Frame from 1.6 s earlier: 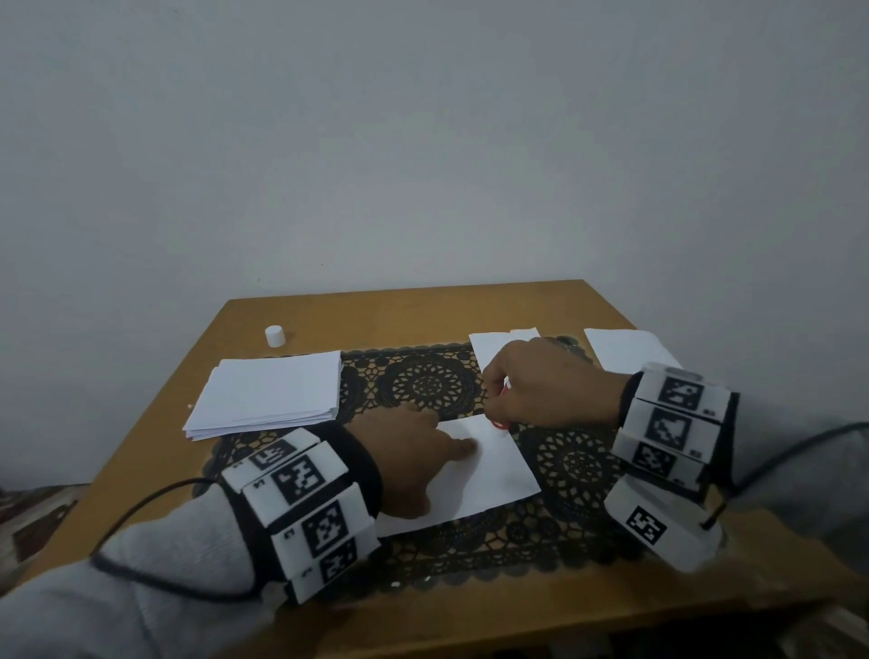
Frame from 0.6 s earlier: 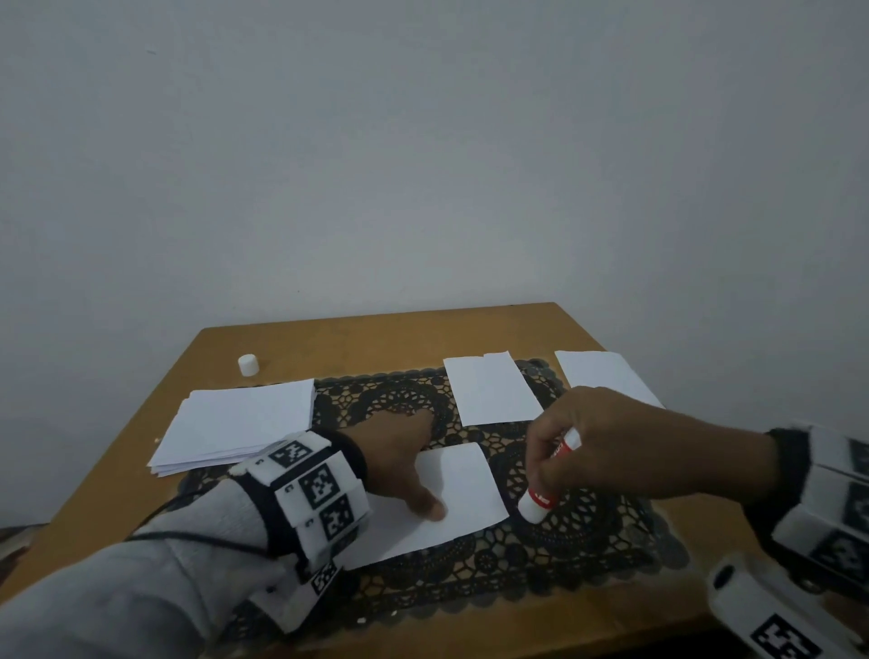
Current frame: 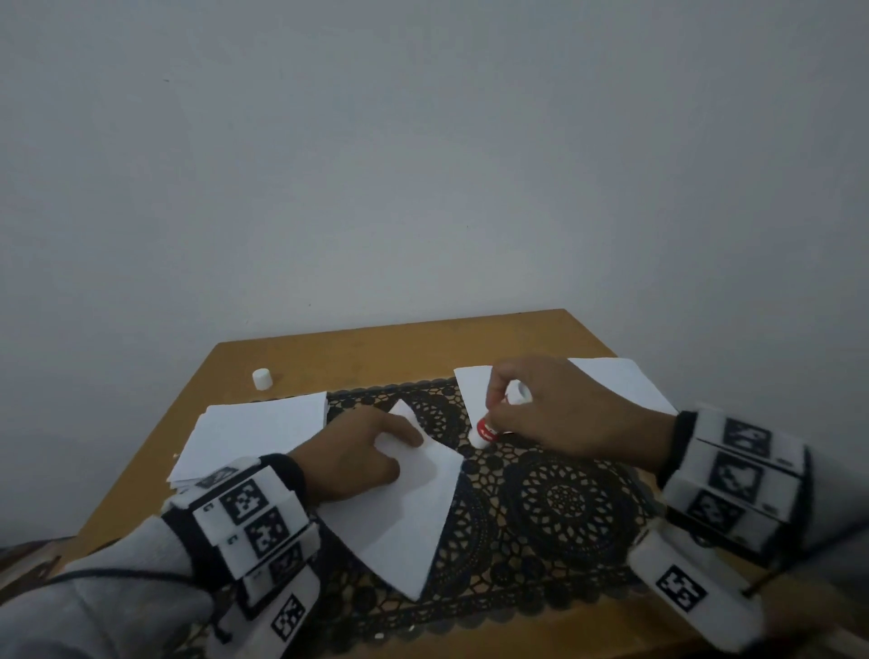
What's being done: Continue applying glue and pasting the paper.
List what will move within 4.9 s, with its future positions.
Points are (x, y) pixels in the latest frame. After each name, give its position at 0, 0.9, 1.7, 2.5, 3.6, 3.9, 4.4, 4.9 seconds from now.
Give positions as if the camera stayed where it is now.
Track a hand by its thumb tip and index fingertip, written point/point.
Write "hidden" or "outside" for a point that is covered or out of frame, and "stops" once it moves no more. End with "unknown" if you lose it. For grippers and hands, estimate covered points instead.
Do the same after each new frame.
red and white glue stick: (497, 417) (431, 464) (492, 454) (473, 436) (455, 347) (422, 335) (418, 348) (421, 350)
white paper sheet: (394, 500) (402, 511) (425, 510) (424, 501) stops
white paper sheet: (622, 382) (622, 382) (622, 382) (622, 382) (622, 382) (617, 385) (608, 389) (600, 394)
left hand: (394, 459)/(428, 435) (399, 491)/(406, 447) (368, 479)/(416, 477) (405, 501)/(412, 473) (402, 493)/(415, 479) stops
right hand: (480, 414)/(491, 413) (422, 457)/(435, 457) (475, 436)/(490, 447) (462, 422)/(472, 430) (463, 347)/(456, 343) (421, 345)/(431, 334) (423, 356)/(435, 338) (622, 401)/(634, 383)

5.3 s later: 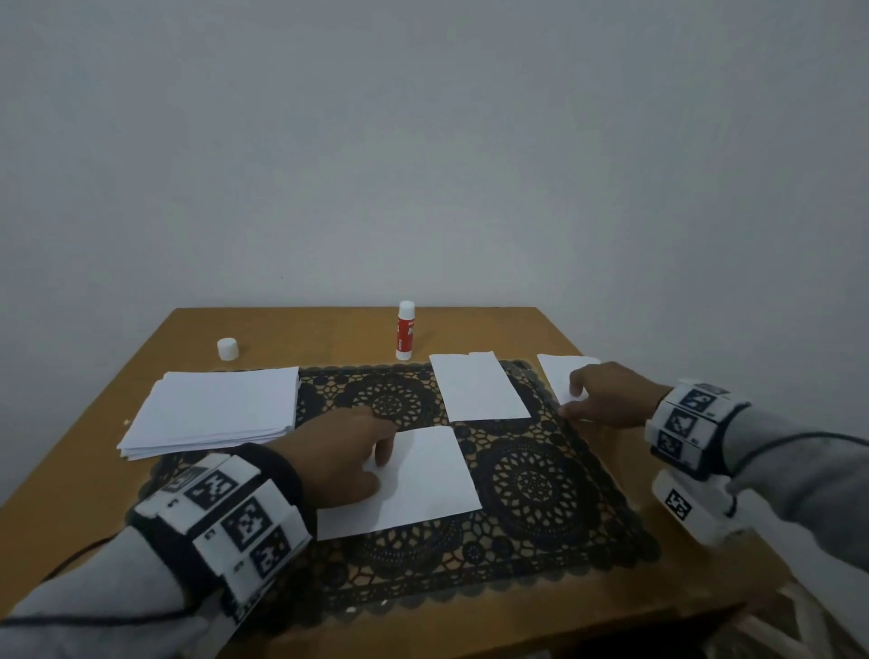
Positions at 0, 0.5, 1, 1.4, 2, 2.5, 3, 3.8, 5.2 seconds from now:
white paper sheet: (566, 375) (574, 384) (570, 383) (572, 383) (563, 379) (560, 378) (558, 375) (553, 379) (571, 352)
right hand: (556, 405)/(573, 390) (568, 403)/(588, 383) (565, 408)/(587, 367) (565, 406)/(594, 371) (562, 408)/(577, 395) (567, 406)/(569, 403) (571, 390)/(588, 403) (556, 391)/(583, 406) (589, 341)/(601, 350)

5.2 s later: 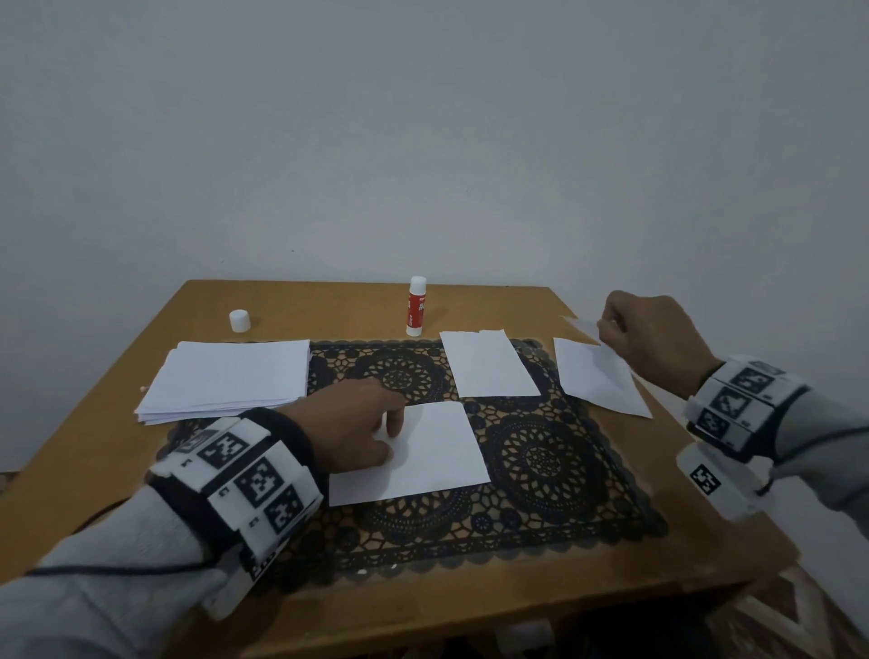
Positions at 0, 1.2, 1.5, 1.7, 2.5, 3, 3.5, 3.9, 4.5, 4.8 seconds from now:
white paper sheet: (587, 327) (412, 400) (411, 428) (408, 430) (407, 448) stops
left hand: (399, 445)/(403, 427) (359, 385)/(341, 413) (351, 420)/(322, 444) (348, 425)/(314, 445) (348, 447)/(319, 456) (351, 446)/(325, 454) (376, 485)/(392, 419) (377, 487)/(378, 413) stops
right hand: (603, 320)/(615, 329) (469, 396)/(488, 407) (467, 418)/(484, 423) (463, 418)/(483, 426) (460, 433)/(483, 444) (458, 434)/(484, 442) (418, 463)/(440, 427) (418, 476)/(425, 405) (407, 478)/(422, 401) (421, 482)/(431, 404)

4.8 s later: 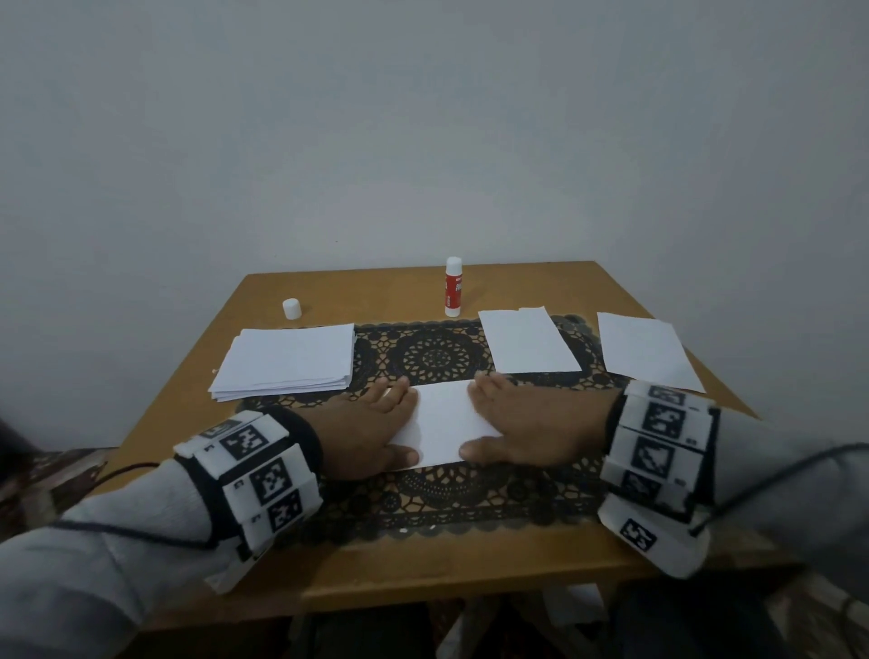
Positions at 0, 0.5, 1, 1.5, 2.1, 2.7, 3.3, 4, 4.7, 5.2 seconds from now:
white paper sheet: (443, 424) (427, 422) (412, 421) (421, 425) (448, 422) (443, 425) (440, 425) (349, 338) (297, 356) (287, 352)
left hand: (419, 456)/(417, 389) (406, 461)/(408, 368) (399, 465)/(399, 349) (405, 464)/(409, 383) (430, 477)/(438, 404) (421, 440)/(409, 383) (418, 451)/(403, 377) (305, 330)/(288, 303) (257, 360)/(263, 345) (457, 363)/(462, 336)
right hand: (458, 453)/(468, 381) (436, 501)/(439, 410) (394, 458)/(398, 413) (431, 469)/(436, 398) (475, 437)/(471, 378) (473, 437)/(469, 378) (457, 424)/(463, 385) (395, 338)/(394, 333) (354, 328)/(382, 350) (553, 328)/(572, 341)

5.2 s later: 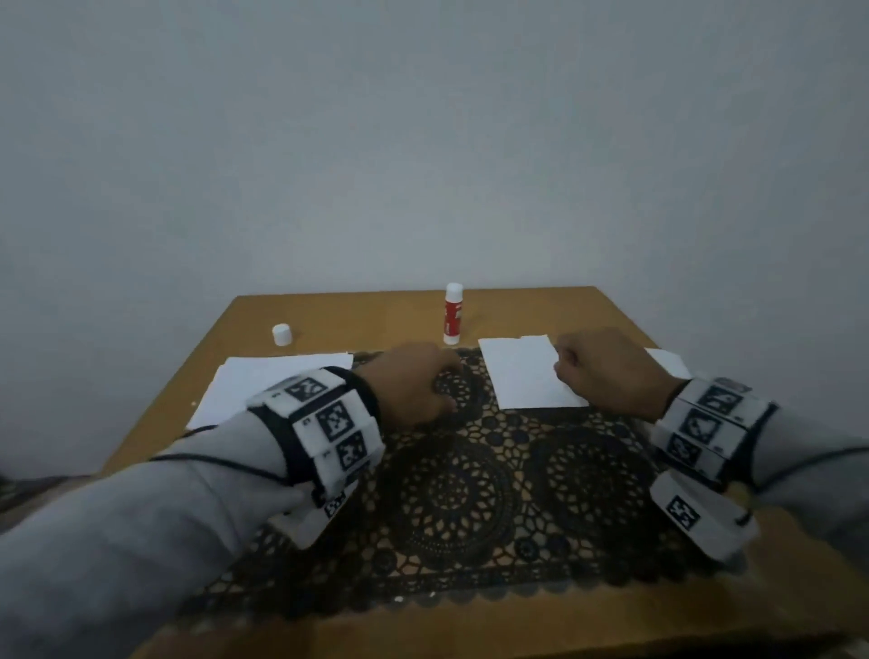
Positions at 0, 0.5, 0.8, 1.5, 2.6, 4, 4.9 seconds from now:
red and white glue stick: (452, 314) (452, 314) (452, 314) (452, 314) (452, 313) (405, 379) (503, 366)
white paper sheet with a notched edge: (527, 372) (547, 371) (550, 360) (498, 423) (459, 420) (440, 439) (450, 440)
left hand: (458, 399)/(463, 368) (519, 403)/(526, 362) (507, 356)/(516, 359) (464, 445)/(457, 439) (452, 471)/(473, 453) (463, 515)/(477, 455) (463, 486)/(478, 445)
right hand: (559, 360)/(580, 375) (563, 346)/(575, 360) (563, 339)/(571, 351) (557, 344)/(570, 360) (436, 332)/(455, 319) (389, 386)/(400, 382) (489, 367)/(506, 365)

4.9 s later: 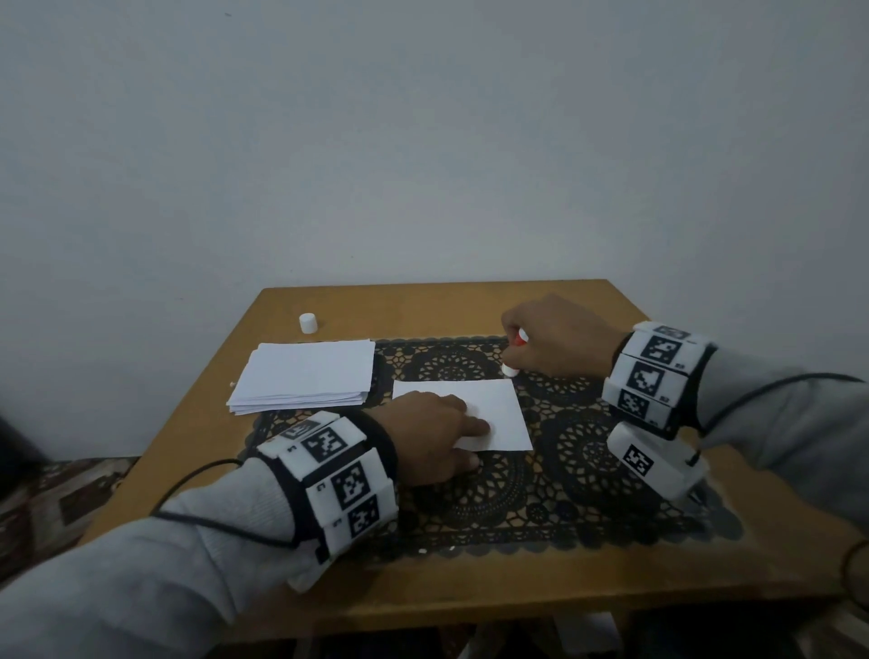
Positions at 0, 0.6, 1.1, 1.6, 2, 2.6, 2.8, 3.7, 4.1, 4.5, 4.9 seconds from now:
red and white glue stick: (516, 351) (513, 381) (536, 410) (550, 360) (561, 365) (553, 356) (527, 361) (487, 419) (490, 448) (535, 365) (524, 382)
white paper sheet with a notched edge: (468, 410) (482, 413) (491, 414) (466, 420) (470, 422) (442, 416) (443, 443) (441, 448) (436, 425) (457, 441) (459, 440)
left hand: (479, 458)/(492, 423) (472, 441)/(485, 415) (478, 431)/(489, 414) (472, 433)/(470, 380) (473, 431)/(470, 384) (433, 388)/(467, 374) (435, 428)/(446, 394) (437, 434)/(442, 396) (444, 367)/(464, 356) (422, 403)/(454, 411) (439, 440)/(451, 412)
right hand: (503, 352)/(519, 349) (497, 374)/(514, 377) (514, 409)/(531, 413) (532, 353)/(549, 362) (542, 357)/(553, 366) (535, 350)/(547, 358) (508, 356)/(522, 360) (469, 421)/(479, 427) (466, 451)/(473, 456) (517, 358)/(528, 368) (508, 378)/(515, 388)

